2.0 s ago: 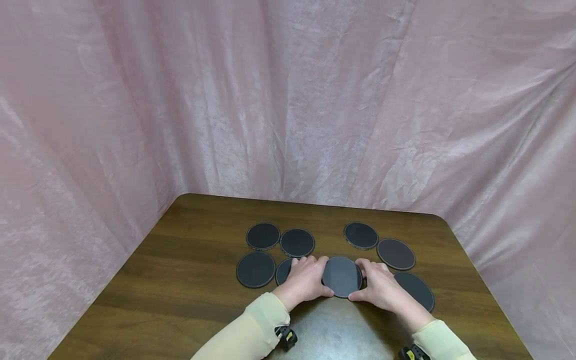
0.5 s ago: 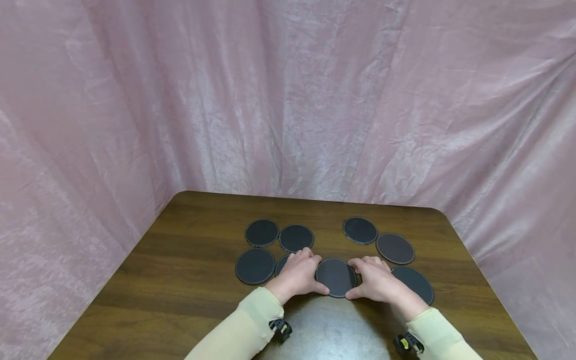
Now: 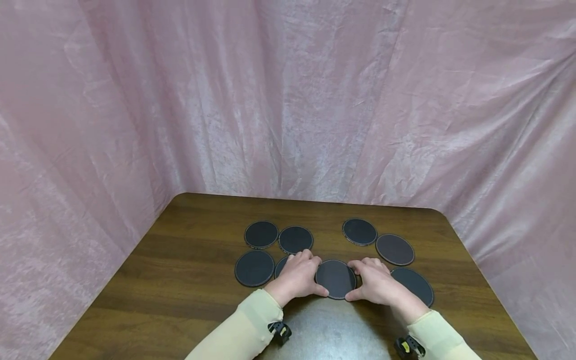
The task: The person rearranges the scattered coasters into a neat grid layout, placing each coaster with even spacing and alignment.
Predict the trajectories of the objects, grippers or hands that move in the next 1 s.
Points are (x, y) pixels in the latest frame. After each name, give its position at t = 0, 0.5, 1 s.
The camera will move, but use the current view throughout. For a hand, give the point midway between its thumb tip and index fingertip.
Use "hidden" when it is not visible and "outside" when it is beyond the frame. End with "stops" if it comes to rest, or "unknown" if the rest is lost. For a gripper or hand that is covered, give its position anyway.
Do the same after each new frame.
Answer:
left hand: (321, 278) (321, 277) (322, 264)
right hand: (343, 282) (342, 280) (348, 265)

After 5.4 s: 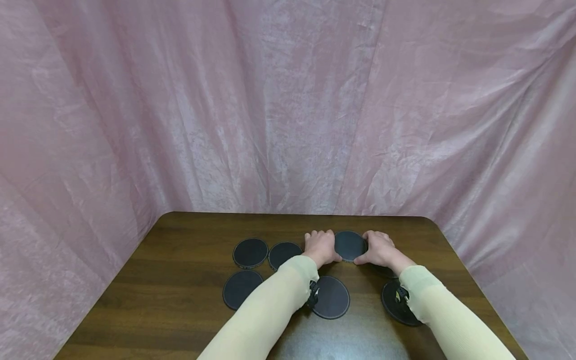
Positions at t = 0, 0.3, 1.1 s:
black round coaster: (349, 246) (348, 245) (337, 244)
right hand: (357, 249) (356, 248) (345, 246)

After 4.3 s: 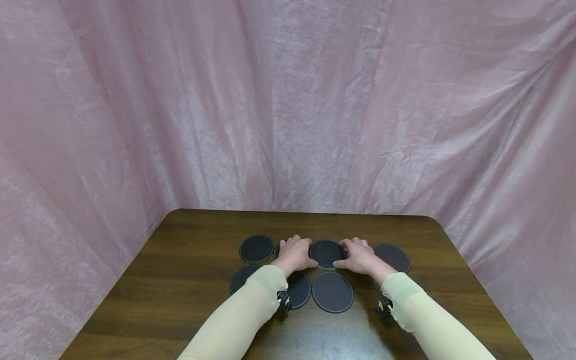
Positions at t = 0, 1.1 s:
right hand: (334, 254) (361, 257)

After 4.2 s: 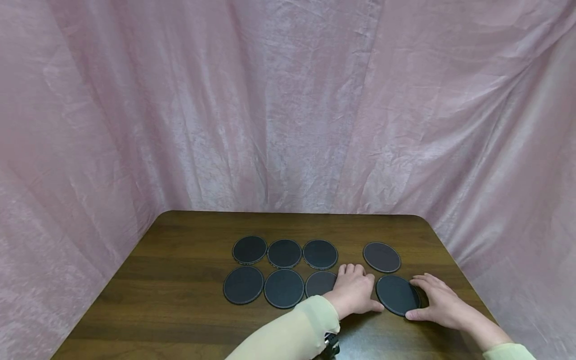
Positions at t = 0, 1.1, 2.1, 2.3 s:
black round coaster: (398, 296) (398, 294) (387, 288) (382, 287)

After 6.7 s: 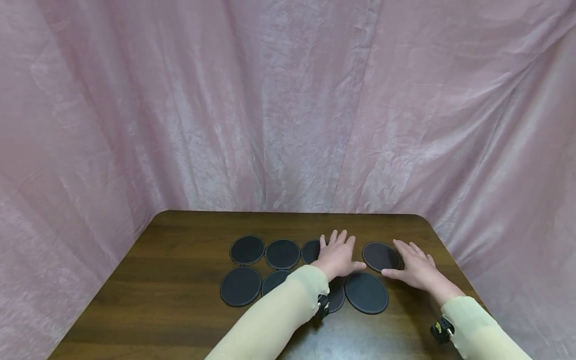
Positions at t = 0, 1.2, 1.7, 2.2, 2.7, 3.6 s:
dark brown round coaster: (381, 257) (381, 257) (381, 257) (380, 257) (380, 256) (369, 250)

